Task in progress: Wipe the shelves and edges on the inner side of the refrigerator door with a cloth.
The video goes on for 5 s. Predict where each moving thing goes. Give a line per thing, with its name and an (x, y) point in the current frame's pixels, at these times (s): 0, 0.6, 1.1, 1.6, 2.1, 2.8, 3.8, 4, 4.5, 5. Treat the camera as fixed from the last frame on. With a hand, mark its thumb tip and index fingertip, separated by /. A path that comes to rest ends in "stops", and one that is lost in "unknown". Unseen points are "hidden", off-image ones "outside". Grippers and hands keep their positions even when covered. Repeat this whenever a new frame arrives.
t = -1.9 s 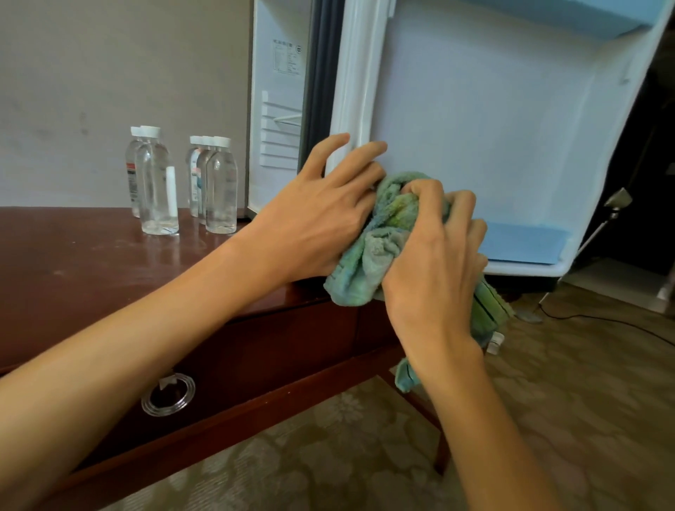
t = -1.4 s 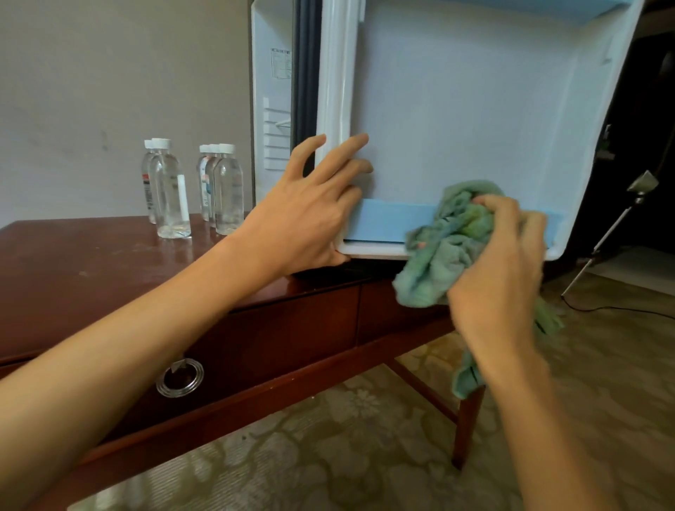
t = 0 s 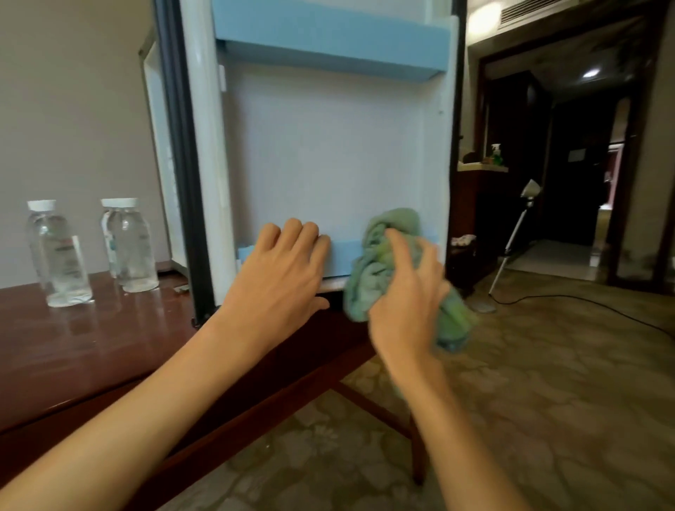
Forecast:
green cleaning cloth: (384, 269) (387, 272) (418, 269) (300, 279) (361, 262) (498, 113) (423, 230) (425, 158) (434, 203) (404, 252)
left hand: (318, 298)/(306, 251) (309, 287)/(303, 254) (310, 292)/(308, 247) (254, 280)/(244, 212) (316, 275)/(320, 219) (380, 288)/(357, 258) (385, 273)/(362, 242) (384, 277)/(361, 249) (386, 279)/(363, 245) (352, 248)/(343, 228)
right hand: (387, 286)/(391, 229) (381, 295)/(388, 240) (426, 283)/(422, 234) (298, 299)/(288, 244) (388, 269)/(355, 213) (435, 154)/(418, 122) (421, 232)/(409, 203) (436, 138)/(422, 116) (420, 187)/(409, 170) (387, 231)/(383, 214)

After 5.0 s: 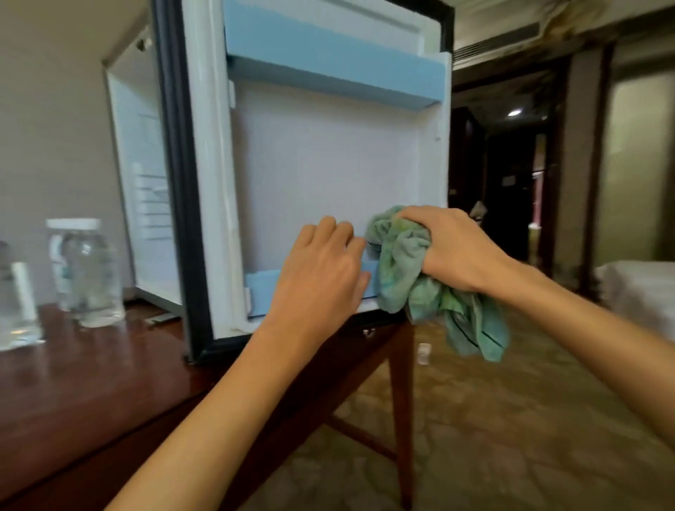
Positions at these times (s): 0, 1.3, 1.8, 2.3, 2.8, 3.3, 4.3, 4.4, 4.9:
green cleaning cloth: (413, 272) (281, 234) (304, 303) (327, 299) (269, 305) (431, 283) (371, 212) (378, 126) outside
left hand: (360, 269)/(350, 249) (263, 220)/(235, 204) (153, 201)/(201, 149) (176, 212)/(226, 185) (249, 219)/(224, 145) (237, 222)/(251, 195) (240, 148)/(257, 136) (250, 77)/(270, 57) outside
right hand: (396, 252)/(389, 235) (279, 178)/(256, 166) (274, 234)/(264, 241) (264, 231)/(263, 255) (298, 333)/(264, 278) (438, 308)/(430, 255) (366, 227)/(366, 177) (365, 137)/(380, 88) (303, 12)/outside

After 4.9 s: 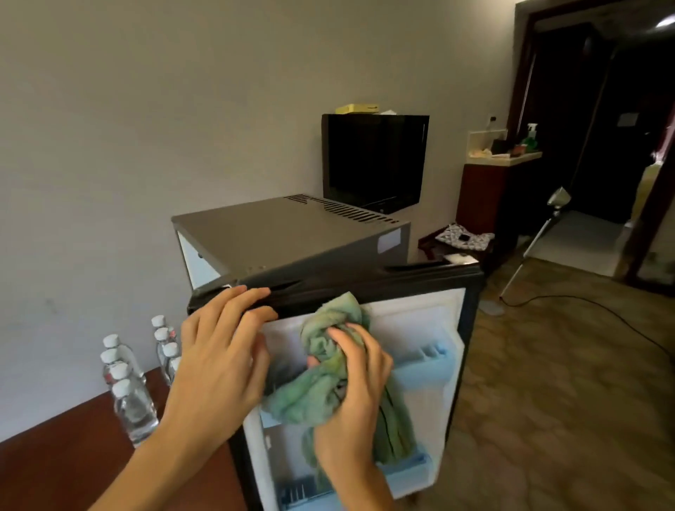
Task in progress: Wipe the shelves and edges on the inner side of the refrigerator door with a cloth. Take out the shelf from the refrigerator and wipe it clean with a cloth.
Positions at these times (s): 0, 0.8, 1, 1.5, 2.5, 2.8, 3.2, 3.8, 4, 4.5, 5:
green cleaning cloth: (332, 363) (58, 450) outside outside (54, 404) (81, 411) (180, 402) (189, 472) (181, 468) (179, 476) (179, 476)
left hand: (260, 339)/(271, 318) (28, 449)/(55, 407) outside outside (35, 423)/(62, 399) (73, 424)/(82, 408) (171, 408)/(179, 401) (180, 449)/(194, 444) (172, 449)/(188, 443) (219, 348)/(227, 352) (242, 329)/(243, 332)
right hand: (321, 365)/(329, 327) (108, 394)/(100, 359) (23, 452)/(3, 419) (17, 433)/(26, 403) (75, 381)/(89, 362) (94, 389)/(109, 372) (185, 392)/(197, 380) (178, 478)/(217, 446) (156, 495)/(210, 438) (220, 351)/(235, 327) (280, 298)/(287, 261)

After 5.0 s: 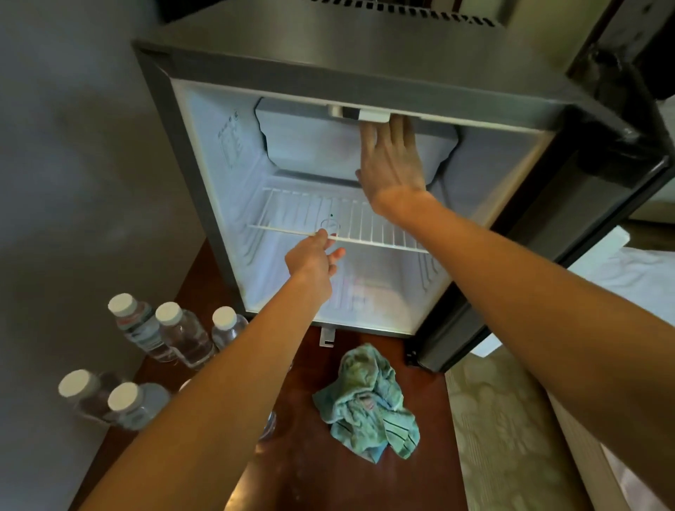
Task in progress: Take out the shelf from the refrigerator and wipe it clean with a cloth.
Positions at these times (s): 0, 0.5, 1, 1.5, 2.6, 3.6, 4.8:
white wire fridge shelf: (340, 219) (335, 220) (339, 224) (335, 224) (333, 224) (338, 311) (301, 462)
left hand: (327, 234)/(329, 237) (326, 228)/(335, 234) (312, 229)/(330, 236) (311, 227)/(331, 233) (319, 225)/(333, 232) (299, 308)/(320, 317) (243, 453)/(277, 480)
right hand: (370, 170)/(374, 109) (360, 167)/(366, 110) (353, 173)/(369, 111) (350, 169)/(369, 113) (355, 174)/(368, 115) (356, 173)/(367, 111) outside/(312, 362)

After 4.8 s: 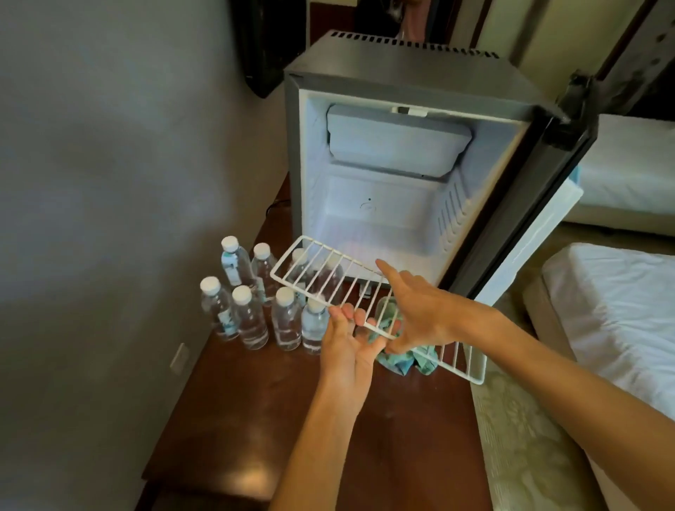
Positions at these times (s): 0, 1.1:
white wire fridge shelf: (371, 306) (288, 435)
left hand: (336, 302)/(357, 314) (292, 443)/(303, 419)
right hand: (385, 355)/(375, 259) (297, 481)/(301, 380)

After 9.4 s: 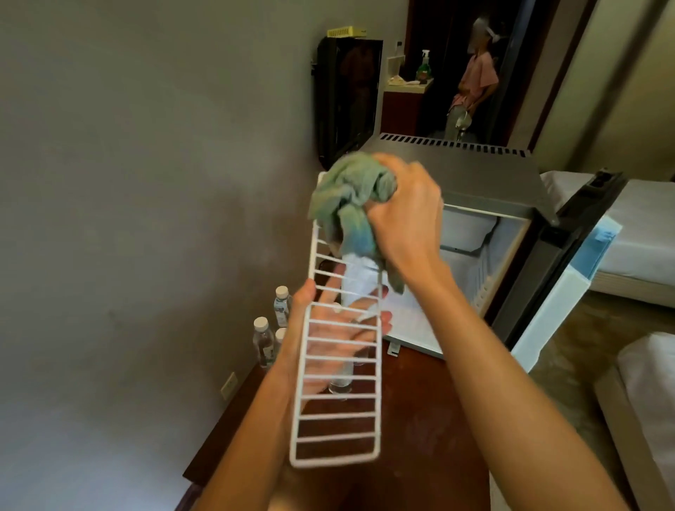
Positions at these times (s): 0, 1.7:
green cleaning cloth: (351, 205) (327, 378)
right hand: (366, 189)/(367, 160) (342, 407)/(331, 352)

